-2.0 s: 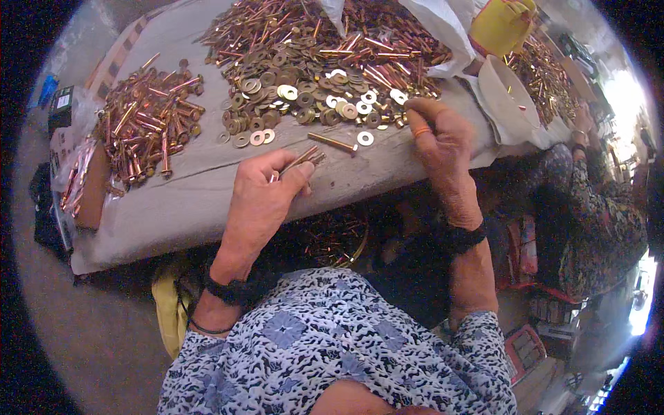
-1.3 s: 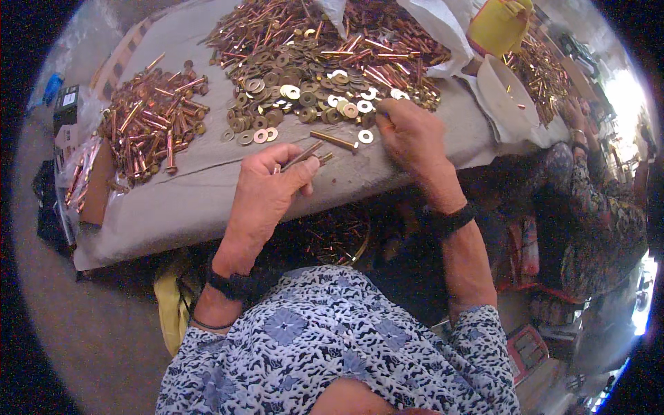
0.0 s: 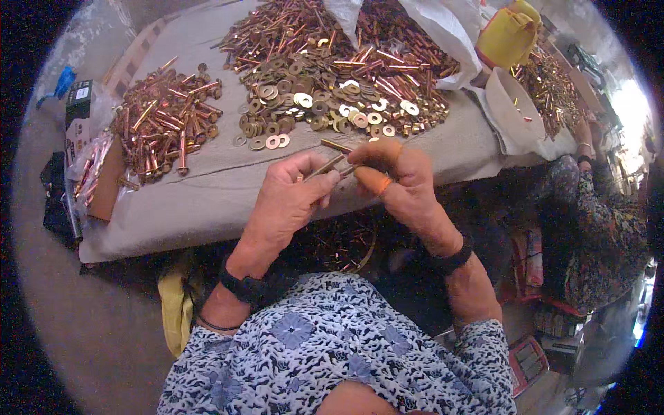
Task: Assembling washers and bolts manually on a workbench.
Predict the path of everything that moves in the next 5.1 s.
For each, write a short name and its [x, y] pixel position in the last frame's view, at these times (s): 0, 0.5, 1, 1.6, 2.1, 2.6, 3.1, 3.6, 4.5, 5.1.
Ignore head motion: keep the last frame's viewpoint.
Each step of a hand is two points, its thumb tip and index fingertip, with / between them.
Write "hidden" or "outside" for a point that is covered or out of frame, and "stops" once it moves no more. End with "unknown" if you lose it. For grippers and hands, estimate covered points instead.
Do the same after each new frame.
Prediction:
brass hex bolt: [324, 168] [327, 171] [331, 170] [334, 171] [329, 172] [332, 173] [330, 173] [335, 168] [343, 168] hidden
left hand: [339, 174]/[335, 179] [342, 177]/[340, 183] [343, 179]/[339, 187] [342, 179]/[335, 193] [345, 178]/[338, 189] [345, 179]/[339, 189] [344, 178]/[336, 190] [344, 176]/[339, 186] [354, 172]/[346, 188] [236, 104]/[235, 104]
right hand: [360, 174]/[355, 160] [360, 177]/[356, 168] [364, 177]/[360, 166] [365, 175]/[362, 168] [360, 173]/[362, 171] [367, 165]/[368, 167] [364, 166]/[370, 163] [365, 162]/[372, 164] [368, 165]/[375, 170] [403, 135]/[399, 144]

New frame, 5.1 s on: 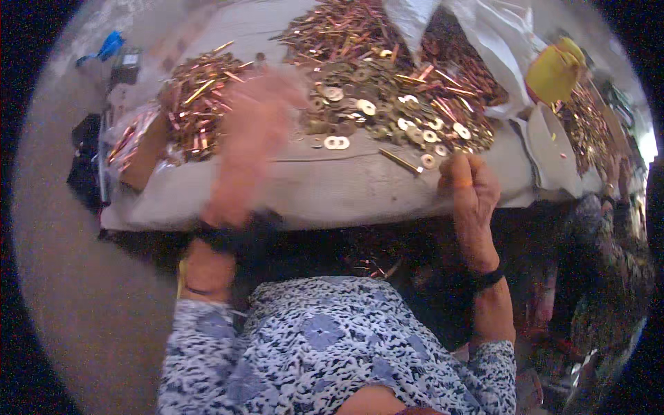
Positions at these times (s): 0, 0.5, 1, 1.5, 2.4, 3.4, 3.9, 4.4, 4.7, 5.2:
brass hex bolt: hidden hidden [404, 188] [400, 185] [388, 169] [386, 198] [394, 193] stops
flat brass washer: [427, 161] [427, 162] [425, 165] [406, 179] [386, 175] hidden hidden hidden hidden hidden
copper anchor sleeve: hidden hidden hidden hidden [450, 108] [402, 195] [403, 189] stops
left hand: [299, 100]/[295, 99] [277, 99]/[289, 106] [395, 195]/[396, 209] [393, 186]/[398, 199] [381, 176]/[387, 188] [392, 200]/[393, 205] [389, 197]/[388, 205] stops
right hand: [453, 156]/[446, 163] [431, 170]/[433, 163] [431, 171]/[434, 166] [415, 179]/[415, 168] [448, 121]/[451, 103] [418, 183]/[415, 186] [445, 151]/[456, 152] [440, 167]/[443, 161] [430, 165]/[434, 153] [431, 174]/[424, 161]

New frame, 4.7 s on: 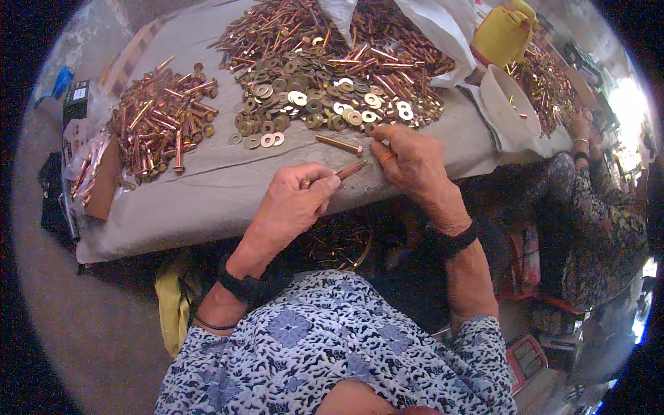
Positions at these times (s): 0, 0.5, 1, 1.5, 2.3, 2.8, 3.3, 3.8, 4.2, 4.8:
brass hex bolt: [340, 175] [338, 174] [340, 179] [337, 179] [344, 182] [346, 177] [345, 175] [343, 180] [344, 174] [314, 156]
copper anchor sleeve: [349, 171] [348, 169] [350, 174] [349, 175] [354, 176] [356, 171] [355, 170] [354, 175] [353, 168] [320, 149]
small brass cone nut: hidden [366, 151] [365, 165] [362, 167] [371, 168] [371, 165] [373, 162] [368, 167] [368, 161] [330, 138]
left hand: [336, 180]/[339, 190] [336, 180]/[337, 192] [338, 183]/[339, 193] [335, 183]/[332, 189] [341, 186]/[337, 197] [344, 181]/[339, 182] [340, 180]/[336, 185] [341, 183]/[340, 193] [338, 175]/[339, 185] [309, 163]/[315, 171]
right hand: [378, 146]/[381, 134] [376, 155]/[367, 142] [375, 168]/[371, 157] [372, 171]/[366, 162] [376, 174]/[371, 163] [376, 158]/[376, 163] [381, 156]/[381, 154] [378, 155]/[377, 154] [394, 137]/[375, 119] [387, 143]/[379, 136]

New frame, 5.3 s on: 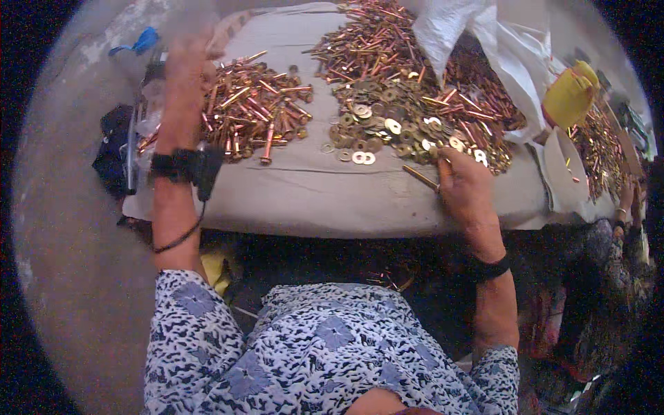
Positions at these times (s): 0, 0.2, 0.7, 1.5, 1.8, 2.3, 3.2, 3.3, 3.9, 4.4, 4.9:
brass hex bolt: hidden hidden [402, 185] [410, 182] [408, 177] [421, 187] [417, 203] [419, 209] [420, 211] [419, 204] [422, 203]
flat brass washer: hidden hidden [448, 168] [414, 177] [410, 172] [418, 190] [413, 206] hidden hidden hidden hidden
copper anchor sleeve: hidden hidden hidden hidden hidden [475, 156] [428, 199] [428, 201] [426, 210] [426, 202] [429, 201]
left hand: [211, 36]/[221, 42] [264, 86]/[276, 103] [403, 182]/[411, 194] [409, 180]/[418, 185] [405, 184]/[408, 193] [415, 194]/[411, 210] [416, 198]/[416, 213] [420, 203]/[422, 211] [415, 212]/[412, 222] [414, 207]/[411, 218] [418, 205]/[414, 217]
right hand: [442, 161]/[442, 153] [449, 161]/[449, 155] [450, 173]/[450, 167] [471, 152]/[474, 141] [476, 137]/[487, 137] [472, 158]/[471, 144] [441, 197]/[445, 189] [429, 212]/[437, 208] [478, 179]/[480, 175] [483, 177]/[486, 173] [457, 199]/[451, 185]

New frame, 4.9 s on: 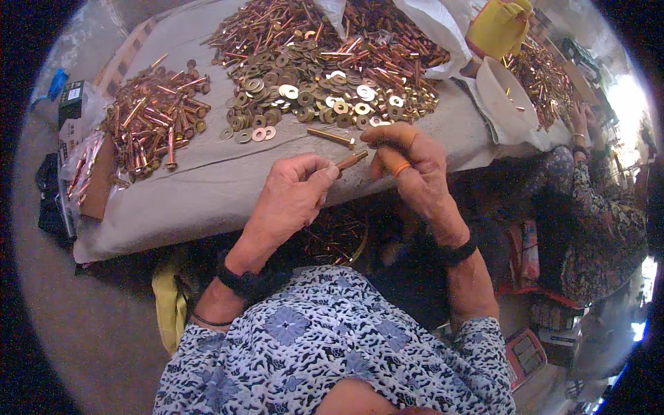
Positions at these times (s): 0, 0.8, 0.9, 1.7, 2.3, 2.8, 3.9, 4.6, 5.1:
brass hex bolt: [341, 166] [337, 169] [337, 169] [342, 171] [345, 167] [314, 131] [324, 151] hidden hidden
copper anchor sleeve: [349, 162] [345, 164] [346, 164] [353, 168] [352, 164] [316, 124] [327, 147] hidden hidden
small brass cone nut: [372, 145] [363, 156] [363, 157] [371, 163] [371, 155] [319, 115] [333, 138] hidden hidden
left hand: [336, 169]/[337, 183] [332, 172]/[330, 184] [331, 172]/[327, 183] [334, 175]/[331, 175] [337, 173]/[334, 184] [315, 138]/[321, 150] [317, 158]/[328, 164] [149, 74]/[149, 50] [345, 157]/[329, 144]
right hand: [382, 152]/[372, 138] [373, 164]/[368, 150] [373, 164]/[367, 150] [372, 152]/[374, 157] [377, 148]/[381, 143] [436, 151]/[379, 107] [386, 144]/[374, 141] [415, 118]/[409, 112] [385, 133]/[388, 122]

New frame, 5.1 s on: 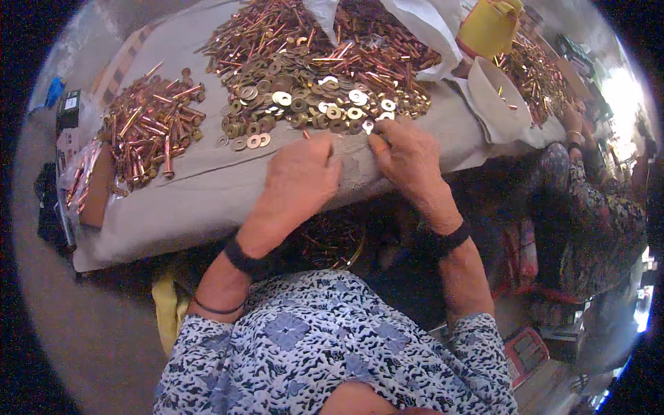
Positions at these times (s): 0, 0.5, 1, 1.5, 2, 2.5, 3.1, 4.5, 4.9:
brass hex bolt: [320, 142] [326, 150] [339, 161] [318, 147] [329, 147] [338, 154] [339, 178] stops
flat brass washer: [368, 128] [372, 126] [352, 145] [317, 156] [326, 156] [331, 159] hidden hidden hidden
copper anchor sleeve: hidden hidden hidden hidden [387, 92] [370, 126] hidden [349, 169] [350, 170]
left hand: [339, 162]/[324, 149] [315, 163]/[326, 169] [326, 170]/[331, 184] [308, 154]/[319, 165] [318, 160]/[326, 173] [323, 167]/[328, 178] [337, 178]/[344, 183] [337, 178]/[339, 188] [336, 177]/[333, 177]
right hand: [378, 137]/[381, 126] [378, 133]/[385, 131] [362, 150]/[365, 141] [371, 112]/[375, 89] [386, 95]/[390, 79] [369, 125]/[370, 108] [344, 174]/[350, 175] [371, 170]/[366, 155] [368, 158]/[371, 163]

